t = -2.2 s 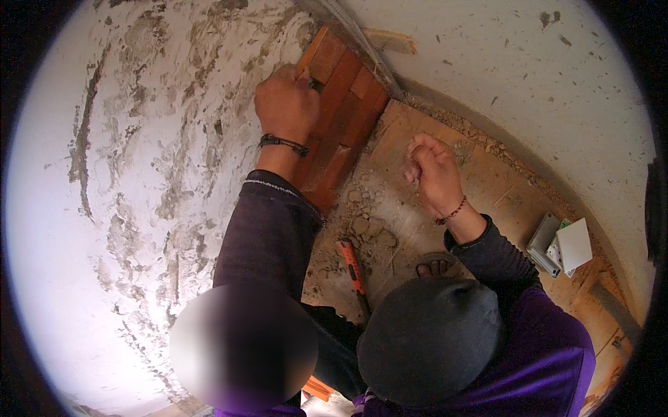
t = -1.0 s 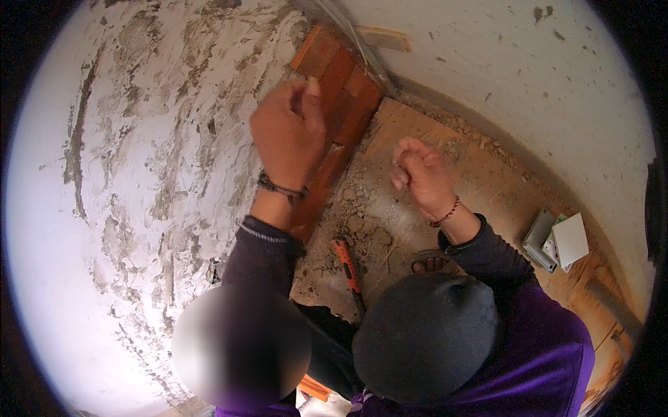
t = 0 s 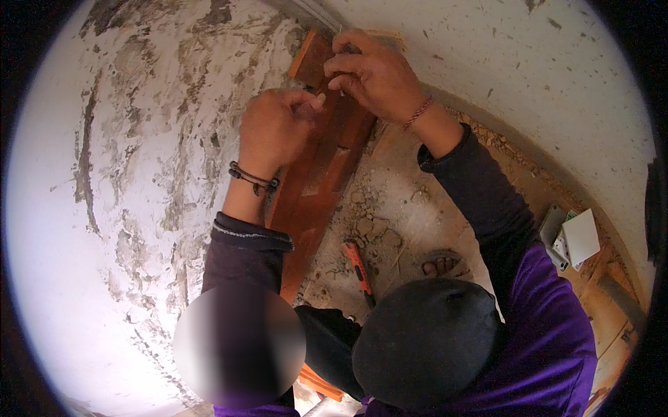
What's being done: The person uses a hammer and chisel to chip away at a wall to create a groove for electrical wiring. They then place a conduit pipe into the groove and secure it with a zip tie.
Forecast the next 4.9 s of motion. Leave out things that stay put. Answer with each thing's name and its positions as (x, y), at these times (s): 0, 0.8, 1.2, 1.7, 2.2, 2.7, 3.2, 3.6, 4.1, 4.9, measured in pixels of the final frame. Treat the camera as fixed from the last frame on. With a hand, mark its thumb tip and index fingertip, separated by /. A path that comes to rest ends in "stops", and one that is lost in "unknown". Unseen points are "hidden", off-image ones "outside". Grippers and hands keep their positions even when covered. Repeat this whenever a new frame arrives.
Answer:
thin bent wire hook with string: (310, 38) (268, 19) (271, 23) (271, 35) (272, 18) (284, 18) (293, 21) hidden hidden (351, 15)
left hand: (314, 101)/(308, 107) (288, 45)/(279, 42) (279, 46)/(274, 40) (280, 54)/(273, 45) (280, 47)/(271, 38) (287, 39)/(282, 32) (287, 24)/(282, 13) (293, 23)/(284, 12) (302, 30)/(290, 20) (305, 74)/(296, 68)
right hand: (333, 78)/(333, 69) (307, 61)/(310, 56) (304, 36)/(307, 25) (271, 21)/(277, 14) (319, 48)/(314, 41) (323, 42)/(321, 38) (323, 15)/(328, 5) outside (330, 3)/(327, 10) (375, 32)/(372, 51)

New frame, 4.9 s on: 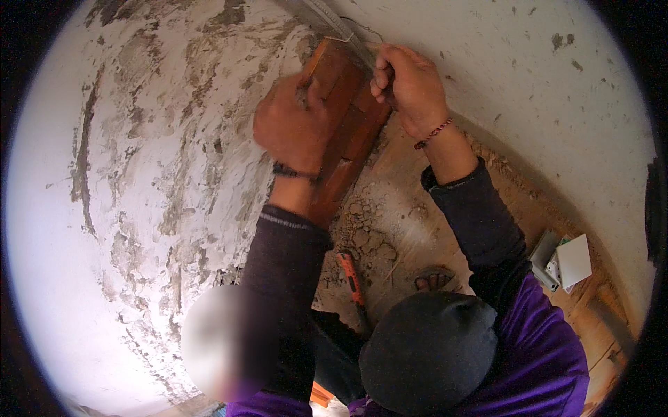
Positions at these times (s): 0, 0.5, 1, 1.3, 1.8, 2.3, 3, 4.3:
thin bent wire hook with string: (362, 28) (373, 43) (377, 44) (378, 51) (349, 50) (325, 51) hidden hidden
left hand: (310, 86)/(302, 79) (299, 100)/(298, 98) (295, 100)/(289, 100) (295, 101)/(291, 102) (295, 98)/(288, 98) (324, 56)/(326, 67) (290, 44)/(280, 46) (311, 22)/(302, 10)
right hand: (385, 47)/(380, 67) (391, 54)/(386, 77) (397, 53)/(404, 81) (395, 61)/(404, 89) (358, 93)/(356, 104) (315, 94)/(322, 95) (322, 33)/(341, 25) (322, 32)/(343, 30)

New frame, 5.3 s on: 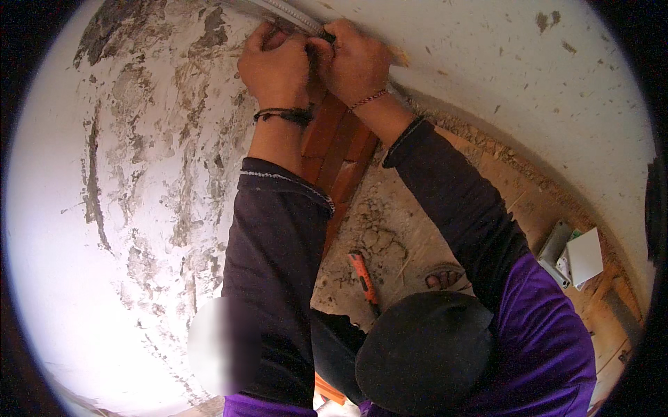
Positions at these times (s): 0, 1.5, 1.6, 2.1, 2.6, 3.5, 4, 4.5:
left hand: (297, 34)/(277, 26) (299, 23)/(285, 6) (302, 21)/(293, 0) (297, 25)/(296, 16) (302, 29)/(299, 22) (287, 36)/(275, 24) (291, 30)/(266, 18) (281, 31)/(270, 19)

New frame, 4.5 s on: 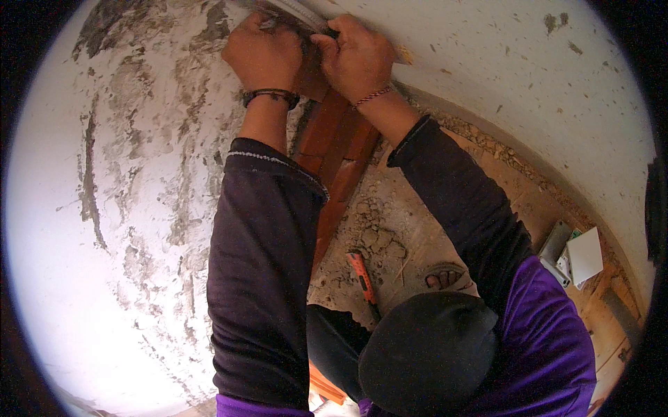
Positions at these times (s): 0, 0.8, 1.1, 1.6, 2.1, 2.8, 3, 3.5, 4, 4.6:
claw hammer with orange handle: (364, 284) (364, 284) (364, 284) (364, 284) (364, 284) (364, 284) (364, 284) (364, 284) (364, 284) (380, 305)
left hand: (283, 27)/(272, 15) (311, 26)/(300, 12) (317, 22)/(299, 14) (315, 17)/(319, 17) (298, 19)/(299, 15) (314, 325)/(311, 305) (307, 373)/(305, 364) outside/(300, 414) outside outside
right hand: (312, 36)/(331, 31) (315, 36)/(327, 31) (314, 36)/(330, 34) (313, 38)/(327, 35) (318, 38)/(332, 25) (350, 155)/(350, 150) (341, 197)/(340, 197) (348, 274)/(347, 271) (304, 323)/(302, 319) (362, 305)/(359, 300)

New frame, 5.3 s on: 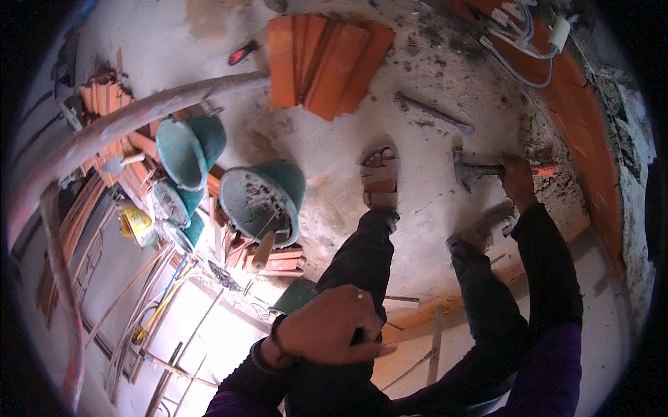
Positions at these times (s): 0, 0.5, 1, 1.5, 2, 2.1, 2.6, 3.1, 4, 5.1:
claw hammer with orange handle: (499, 170) (476, 197) (399, 323) (397, 321) (404, 327) (394, 331) (369, 374) hidden hidden (100, 112)
green bucket of dark mortar: (262, 202) (262, 202) (262, 202) (262, 202) (262, 202) (262, 202) (253, 221) (135, 236) (116, 41) (166, 4)
mortar-covered trowel with wooden handle: (267, 243) (267, 243) (267, 243) (267, 243) (267, 243) (264, 247) (248, 269) (111, 300) (64, 89) hidden
left hand: (384, 349)/(359, 343) (382, 332)/(380, 326) (387, 333)/(396, 334) (347, 319)/(351, 329) (318, 320)/(321, 330) (310, 326)/(313, 335) (318, 365)/(318, 372) (349, 388)/(358, 388) (140, 270)/(147, 277) (59, 92)/(61, 92)
right hand: (506, 173)/(503, 166) (473, 221)/(483, 218) (400, 372)/(402, 350) (369, 374)/(381, 357) (233, 272)/(223, 255) (248, 253)/(243, 234) (237, 250)/(260, 240) (107, 259)/(118, 262) (96, 56)/(103, 52) (60, 79)/(64, 75)

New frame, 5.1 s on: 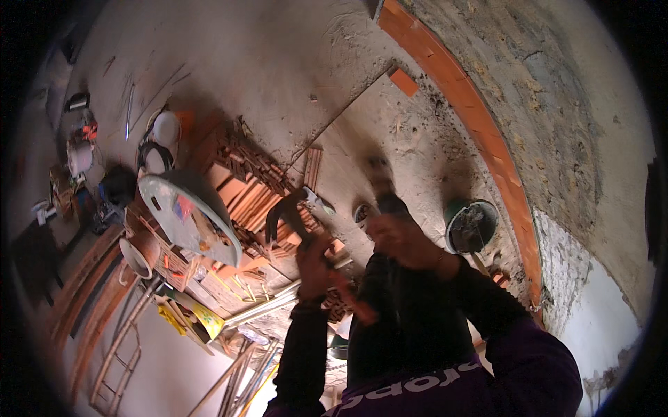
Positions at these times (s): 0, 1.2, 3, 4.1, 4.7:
claw hammer with orange handle: (318, 261) (413, 136) stops
left hand: (322, 240)/(330, 245) outside (386, 5)/(388, 6) outside outside
right hand: (383, 243)/(378, 230) (420, 159)/(427, 164) (390, 7)/(384, 12) outside (387, 42)/(392, 43)

